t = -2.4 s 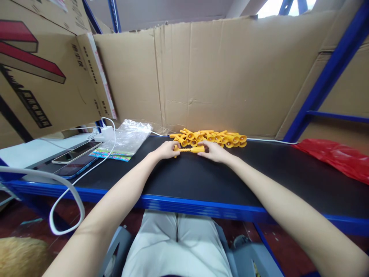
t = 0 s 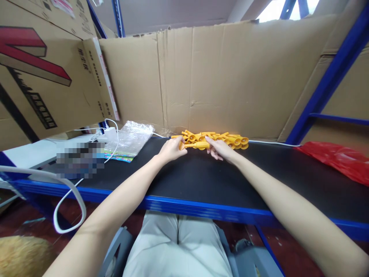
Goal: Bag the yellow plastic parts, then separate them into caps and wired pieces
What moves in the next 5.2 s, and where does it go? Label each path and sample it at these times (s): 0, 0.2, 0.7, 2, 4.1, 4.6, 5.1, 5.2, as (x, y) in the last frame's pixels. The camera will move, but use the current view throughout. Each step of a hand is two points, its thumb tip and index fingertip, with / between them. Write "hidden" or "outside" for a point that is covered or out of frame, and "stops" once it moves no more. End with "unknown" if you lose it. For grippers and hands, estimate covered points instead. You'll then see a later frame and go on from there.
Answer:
pile of yellow plastic parts: (212, 139) (212, 139) (212, 139) (212, 139) (233, 141) (236, 142) stops
clear plastic bag with colorful header: (129, 140) (129, 140) (129, 140) (129, 140) (129, 140) (129, 140) (135, 135) (136, 133)
left hand: (184, 150)/(184, 143) (184, 150)/(183, 143) (185, 149)/(182, 142) (187, 149)/(184, 141) (208, 141)/(204, 139) (161, 142)/(156, 134) unknown
right hand: (206, 137)/(208, 153) (204, 142)/(202, 144) (204, 147)/(200, 138) (205, 141)/(202, 145) (229, 135)/(228, 130) (216, 143)/(213, 136) (212, 148)/(207, 140) (212, 147)/(208, 140)

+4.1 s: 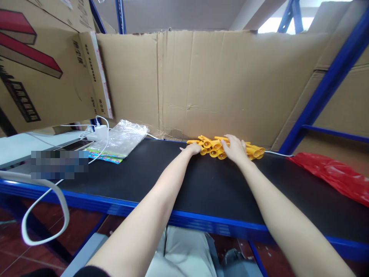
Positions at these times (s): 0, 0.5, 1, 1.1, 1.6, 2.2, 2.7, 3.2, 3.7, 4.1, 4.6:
clear plastic bag with colorful header: (122, 140) (122, 140) (126, 134) (127, 133) (165, 148) (162, 146) (161, 146) (161, 146) (160, 147) (156, 148) (156, 148)
yellow plastic part with cap: hidden hidden hidden hidden hidden hidden (195, 143) (193, 143) (189, 142) (188, 156) (189, 153)
left hand: (203, 146)/(199, 144) (154, 144)/(149, 135) unknown
right hand: (223, 141)/(222, 136) (210, 148)/(208, 141) (206, 153)/(202, 144) (206, 153)/(202, 144) (205, 151)/(202, 144) (194, 147)/(199, 147) (193, 148)/(197, 144) (192, 146)/(198, 148) (193, 147)/(197, 150) (195, 163)/(199, 161) (197, 160)/(202, 158)

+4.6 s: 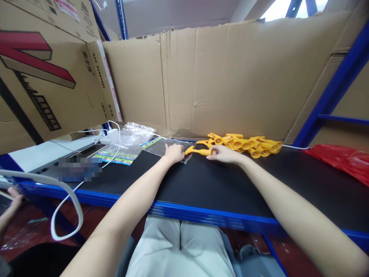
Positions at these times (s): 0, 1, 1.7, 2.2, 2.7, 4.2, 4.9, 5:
clear plastic bag with colorful header: (167, 148) (170, 149) (185, 147) (185, 149) (184, 151) (183, 151) (179, 155) (180, 155)
yellow plastic part with cap: (199, 152) (177, 148) (177, 149) (178, 150) (169, 154) (175, 157) stops
yellow plastic part with cap: (206, 143) (206, 143) hidden hidden hidden (203, 150) (212, 154) (208, 156)
left hand: (184, 152)/(182, 153) (155, 137)/(151, 136) (168, 144)/(170, 141) (169, 147)/(167, 148) (166, 149)/(165, 149) (176, 149)/(175, 146) (175, 151)/(173, 145) (176, 151)/(173, 144)
right hand: (207, 157)/(212, 155) (185, 155)/(186, 151) unknown

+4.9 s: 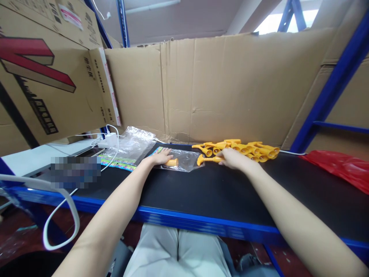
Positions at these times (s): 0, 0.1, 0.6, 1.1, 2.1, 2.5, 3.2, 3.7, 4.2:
yellow plastic part with cap: (210, 159) (206, 161) (197, 158) (189, 157) (174, 155) stops
yellow plastic part with cap: hidden hidden hidden hidden hidden (211, 148) (209, 148) (205, 146) (207, 162)
left hand: (173, 155)/(171, 149) (174, 155)/(171, 149) (178, 153)/(175, 149) (185, 155)/(182, 150) (178, 152)/(175, 147) (178, 152)/(175, 148) (178, 152)/(174, 148) (178, 152)/(174, 148) (175, 152)/(171, 148)
right hand: (220, 164)/(217, 163) (217, 166)/(213, 165) (203, 162)/(200, 157) (192, 158)/(193, 158) (197, 140)/(194, 142) (210, 153)/(209, 148) (203, 149)/(204, 145) (201, 148)/(199, 138) (206, 163)/(204, 162)

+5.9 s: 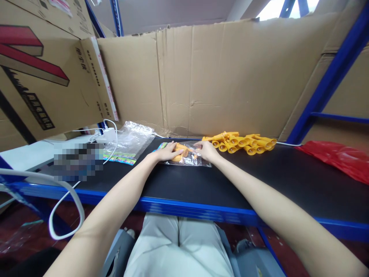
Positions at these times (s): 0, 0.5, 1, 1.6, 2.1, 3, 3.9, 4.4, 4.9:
clear plastic bag with colorful header: (183, 155) (183, 154) (183, 153) (183, 153) (183, 152) (177, 148) (178, 148) (178, 149) (182, 152)
yellow plastic part with cap: (191, 152) (189, 152) (191, 150) (185, 150) (186, 149) (179, 146) (179, 146) (179, 146) hidden
yellow plastic part with cap: hidden hidden hidden hidden (217, 143) (215, 141) (215, 129) (200, 147) (192, 149)
left hand: (183, 150)/(178, 143) (185, 150)/(179, 138) (185, 150)/(179, 139) (181, 149)/(180, 143) (180, 149)/(180, 152) (171, 147)/(171, 149) (171, 147)/(171, 149) (172, 149)/(174, 147) unknown
right hand: (192, 151)/(194, 147) (192, 147)/(194, 145) (193, 147)/(195, 146) (186, 152)/(186, 154) (190, 153)/(189, 154) (212, 148)/(212, 142) (211, 131)/(212, 125) (196, 157)/(197, 148) (192, 153)/(188, 154)

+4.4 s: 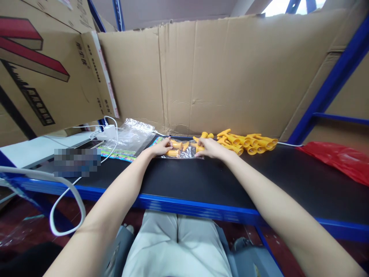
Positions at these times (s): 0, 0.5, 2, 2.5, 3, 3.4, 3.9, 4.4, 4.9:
clear plastic bag with colorful header: (178, 148) (182, 151) (183, 151) (185, 150) (183, 149) (180, 148) (177, 146) stops
yellow plastic part with cap: (201, 146) (193, 147) (189, 149) (185, 150) (180, 148) (176, 146) stops
right hand: (197, 155)/(198, 147) (192, 152)/(188, 153) (194, 150)/(193, 148) (192, 148)/(192, 149) unknown

